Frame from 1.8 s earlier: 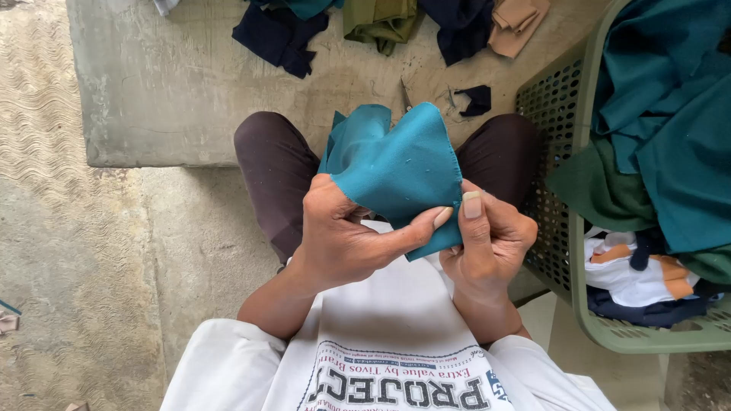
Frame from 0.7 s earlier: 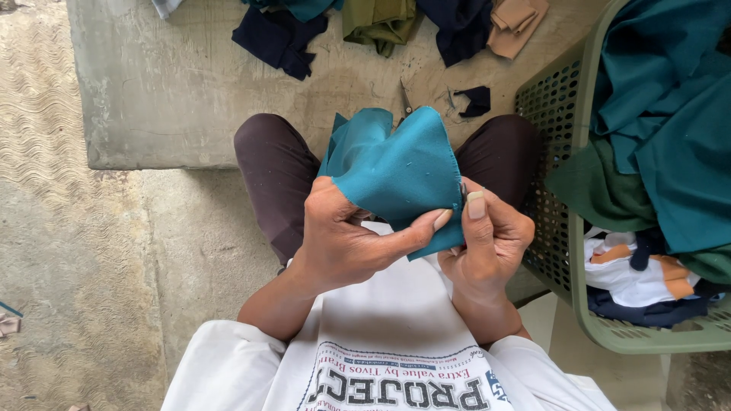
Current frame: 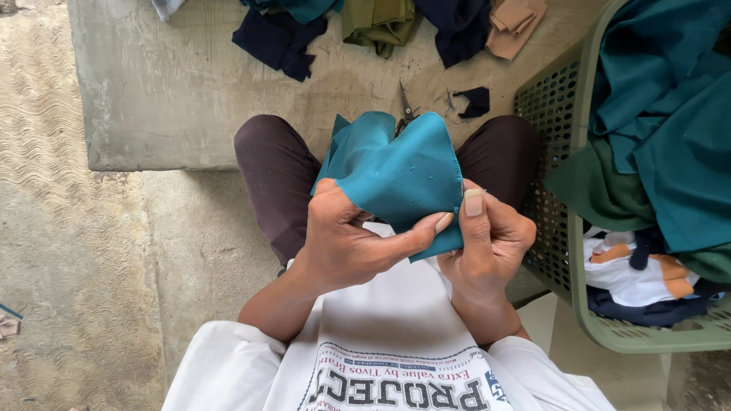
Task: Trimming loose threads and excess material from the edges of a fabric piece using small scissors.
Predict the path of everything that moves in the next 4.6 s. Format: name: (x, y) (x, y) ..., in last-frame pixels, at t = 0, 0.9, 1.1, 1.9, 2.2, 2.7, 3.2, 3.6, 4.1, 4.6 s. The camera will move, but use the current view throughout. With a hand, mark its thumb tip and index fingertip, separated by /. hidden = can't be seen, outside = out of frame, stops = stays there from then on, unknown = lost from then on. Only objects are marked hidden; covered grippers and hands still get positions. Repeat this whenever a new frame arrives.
right hand: (472, 196)/(456, 233) (475, 202)/(467, 245) (474, 203)/(470, 246) (475, 200)/(481, 245) (475, 197)/(474, 245) (472, 196)/(477, 246) (474, 199)/(479, 245) stops

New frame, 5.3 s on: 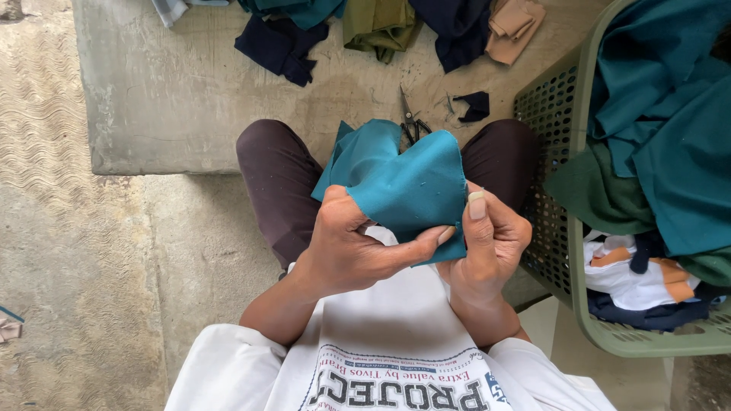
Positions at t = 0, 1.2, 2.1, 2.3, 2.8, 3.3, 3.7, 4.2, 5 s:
teal fabric piece: (402, 187) (402, 186) (402, 189) (402, 190) (398, 181) (384, 164) (382, 159) (379, 162) (384, 166)
red-handled thread snips: (466, 200) (469, 199) (467, 199) (468, 201) (471, 205) (496, 175) (466, 190) (492, 180) (493, 168)
left hand: (447, 230)/(376, 245) (447, 230)/(378, 243) (448, 233)/(384, 247) (447, 234)/(397, 242) (442, 226)/(376, 237) (405, 209)/(377, 210) (414, 206)/(380, 211) (401, 210)/(364, 213) (406, 214)/(374, 217)
right hand: (474, 201)/(480, 245) (480, 199)/(470, 239) (476, 200)/(480, 245) (472, 199)/(477, 247) (494, 191)/(456, 172) (471, 164)/(460, 166) (431, 185)/(427, 165) (451, 169)/(461, 142) (468, 152)/(447, 159)

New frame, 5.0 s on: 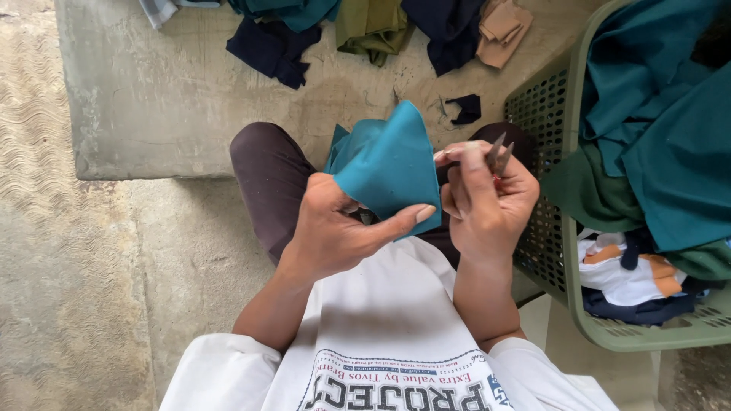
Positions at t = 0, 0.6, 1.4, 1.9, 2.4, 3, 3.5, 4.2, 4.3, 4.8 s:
teal fabric piece: (391, 166) (376, 163) (381, 166) (377, 160) (379, 155) (386, 158) (392, 160) (387, 155) (386, 155) (393, 164)
red-handled thread snips: (496, 167) (450, 224) (473, 214) (491, 187) (482, 184) (450, 208) (453, 210) (458, 212) (455, 209) (452, 207)
left hand: (413, 213)/(381, 217) (409, 222)/(388, 211) (409, 216)/(387, 207) (403, 210)/(376, 203) (408, 206)/(377, 203) (417, 204)/(405, 192) (415, 208)/(407, 196) (412, 206)/(404, 193) (418, 202)/(406, 190) (420, 216)/(408, 204)
right hand: (471, 151)/(450, 158) (467, 215)/(440, 189) (441, 198)/(434, 203) (458, 173)/(452, 175) (455, 171)/(445, 168) (464, 202)/(439, 179) (462, 212)/(439, 192) (470, 212)/(443, 191) (472, 208)/(443, 183) (462, 216)/(443, 185)

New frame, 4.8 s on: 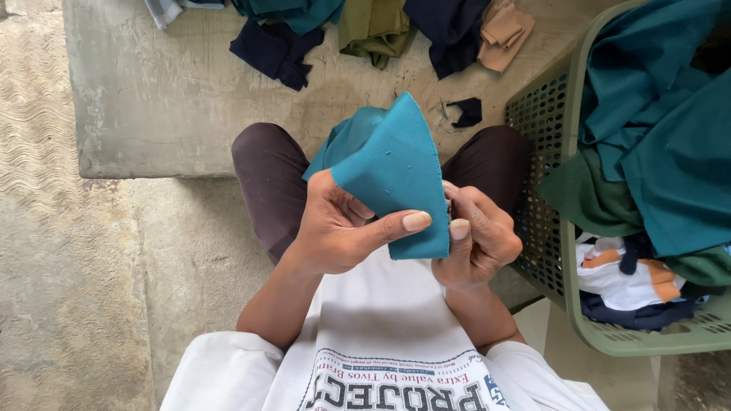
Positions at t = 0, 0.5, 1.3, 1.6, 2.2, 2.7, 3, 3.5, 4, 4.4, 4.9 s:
teal fabric piece: (391, 167) (395, 168) (394, 169) (384, 156) (379, 152) (360, 135) (356, 127) (354, 123) (367, 132) (365, 137) (362, 140)
red-handled thread snips: (450, 210) (455, 212) (464, 215) (467, 195) (494, 183) (465, 207) (482, 192) (463, 197) (469, 185) (481, 178) (465, 206)
left hand: (417, 219)/(405, 207) (424, 220)/(410, 206) (419, 220)/(408, 206) (420, 205)/(400, 202) (419, 196)/(389, 196) (404, 174)/(378, 182) (408, 182)/(385, 168) (404, 168)/(385, 157) (411, 179)/(401, 170) (410, 185)/(392, 174) (415, 184)/(399, 180)
right hand: (459, 219)/(441, 188) (454, 221)/(443, 196) (469, 222)/(446, 200) (457, 203)/(437, 177) (470, 173)/(451, 173) (421, 204)/(426, 198) (449, 184)/(444, 184) (424, 193)/(424, 183) (431, 170)/(435, 159) (451, 170)/(443, 165) (432, 195)/(426, 197)

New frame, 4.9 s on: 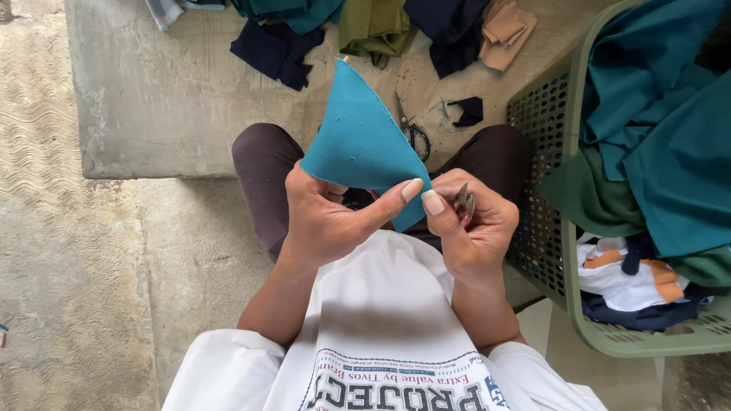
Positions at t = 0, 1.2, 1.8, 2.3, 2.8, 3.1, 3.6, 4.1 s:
teal fabric piece: (360, 140) (367, 157) stops
red-handled thread snips: (464, 207) (459, 214) (440, 218) (438, 217) (438, 215) (436, 213) (438, 213) (441, 208)
left hand: (412, 185)/(396, 181) (408, 212)/(385, 197) (423, 210)/(362, 218) (423, 209)/(356, 222) (422, 207)/(348, 224) (421, 209)/(351, 226) (424, 208)/(357, 223) (424, 208)/(361, 222)
right hand: (431, 195)/(425, 197) (479, 206)/(436, 174) (453, 218)/(437, 196) (449, 222)/(440, 195) (449, 220)/(440, 192) (448, 218)/(439, 193) (449, 220)/(442, 196) (448, 218)/(443, 197)

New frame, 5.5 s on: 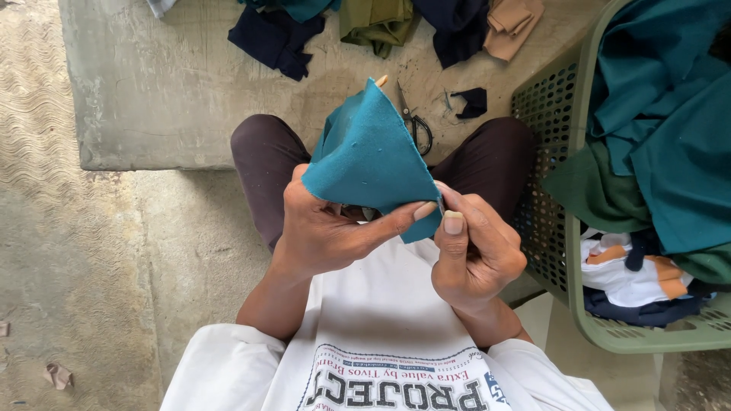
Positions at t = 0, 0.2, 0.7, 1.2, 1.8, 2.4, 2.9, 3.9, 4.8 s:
red-handled thread snips: (442, 208) (442, 207) (444, 207) (445, 206) (451, 207) (478, 212) (471, 202) hidden hidden
left hand: (425, 211)/(368, 224) (426, 211)/(360, 227) (427, 212)/(364, 224) (427, 215)/(378, 222) (427, 217)/(384, 219) (428, 210)/(389, 212) (424, 194)/(388, 199) (427, 196)/(379, 207) (426, 200)/(372, 210)
right hand: (452, 218)/(444, 188) (451, 217)/(445, 189) (457, 214)/(447, 189) (454, 215)/(446, 188) (466, 213)/(449, 185) (446, 199)/(440, 204) (449, 199)/(449, 226) (458, 210)/(440, 189) (457, 211)/(438, 187)

